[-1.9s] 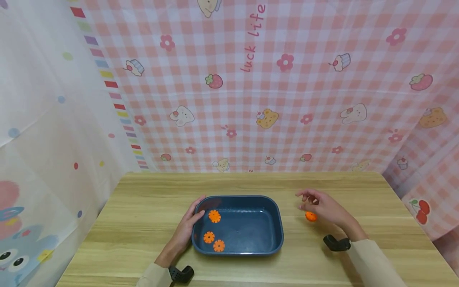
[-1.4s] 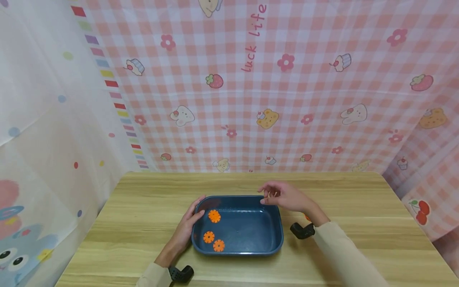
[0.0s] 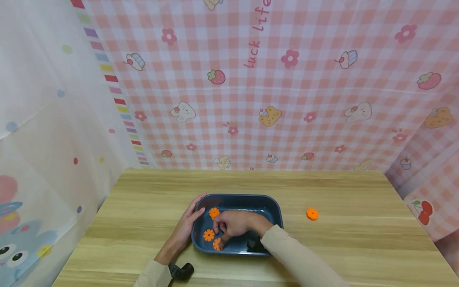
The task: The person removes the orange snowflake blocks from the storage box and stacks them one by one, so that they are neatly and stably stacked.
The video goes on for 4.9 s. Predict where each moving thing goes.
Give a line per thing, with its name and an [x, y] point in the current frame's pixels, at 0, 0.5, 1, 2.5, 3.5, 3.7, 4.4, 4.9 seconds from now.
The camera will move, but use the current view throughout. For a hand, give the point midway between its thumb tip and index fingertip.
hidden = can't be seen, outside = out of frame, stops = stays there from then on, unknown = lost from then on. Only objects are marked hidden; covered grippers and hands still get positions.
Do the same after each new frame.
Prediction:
orange snowflake block: [218, 244] [219, 240] [222, 240] [226, 219] [251, 203] [257, 203] [280, 202] [304, 201]
right hand: [217, 235] [218, 232] [221, 232] [225, 214] [246, 202] [251, 202] [274, 201] [296, 199]

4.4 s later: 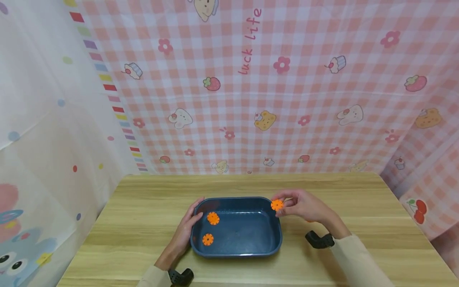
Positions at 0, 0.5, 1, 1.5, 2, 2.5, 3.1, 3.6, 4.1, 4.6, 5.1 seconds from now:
orange snowflake block: [277, 205] [301, 203] [312, 208] [310, 212] stops
right hand: [272, 204] [293, 201] [305, 205] [304, 210] [303, 211] [302, 211] [303, 210] [300, 201] [270, 194] [231, 203] [214, 221]

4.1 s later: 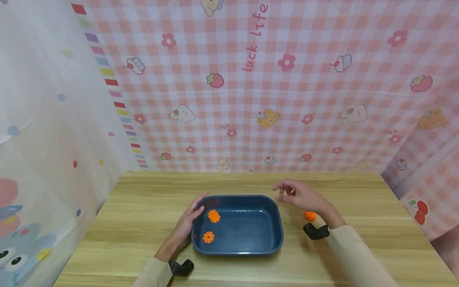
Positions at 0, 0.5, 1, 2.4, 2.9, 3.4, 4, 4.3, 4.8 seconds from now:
orange snowflake block: [208, 237] [208, 237] [208, 237] [209, 235] [209, 234] [210, 232] [212, 229] [216, 224] [226, 219]
right hand: [271, 193] [232, 201] [215, 219] [209, 230] [210, 230] [211, 227] [212, 223] [215, 219] [223, 217]

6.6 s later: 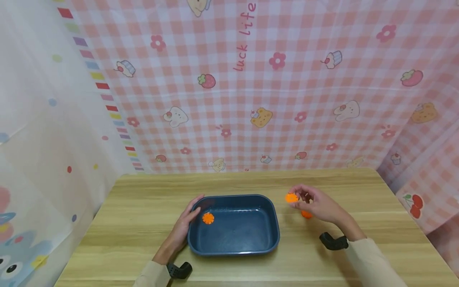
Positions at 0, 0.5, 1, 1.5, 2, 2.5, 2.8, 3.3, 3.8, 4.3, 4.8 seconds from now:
orange snowflake block: [291, 198] [307, 203] [309, 208] [307, 210] stops
right hand: [286, 198] [300, 201] [303, 205] [303, 207] [302, 208] [301, 208] [301, 208] [302, 205] [293, 194] [271, 187] [241, 188]

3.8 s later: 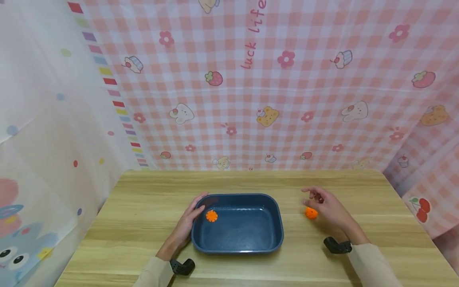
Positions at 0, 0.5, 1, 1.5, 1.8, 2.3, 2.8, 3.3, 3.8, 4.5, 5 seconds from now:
orange snowflake block: [212, 215] [212, 215] [212, 215] [212, 215] [212, 215] [212, 215] [211, 218] [210, 223] [211, 223] [212, 225] [214, 224]
right hand: [298, 194] [275, 187] [246, 187] [224, 195] [214, 204] [212, 213] [212, 215] [212, 217] stops

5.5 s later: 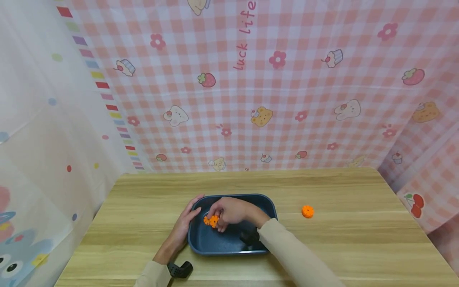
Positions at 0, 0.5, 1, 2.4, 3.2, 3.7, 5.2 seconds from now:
orange snowflake block: [214, 222] [223, 215] [234, 205] [283, 193] [310, 203] [309, 208] [308, 209]
right hand: [214, 219] [222, 213] [231, 204] [278, 193] [303, 202] [304, 206] [302, 207]

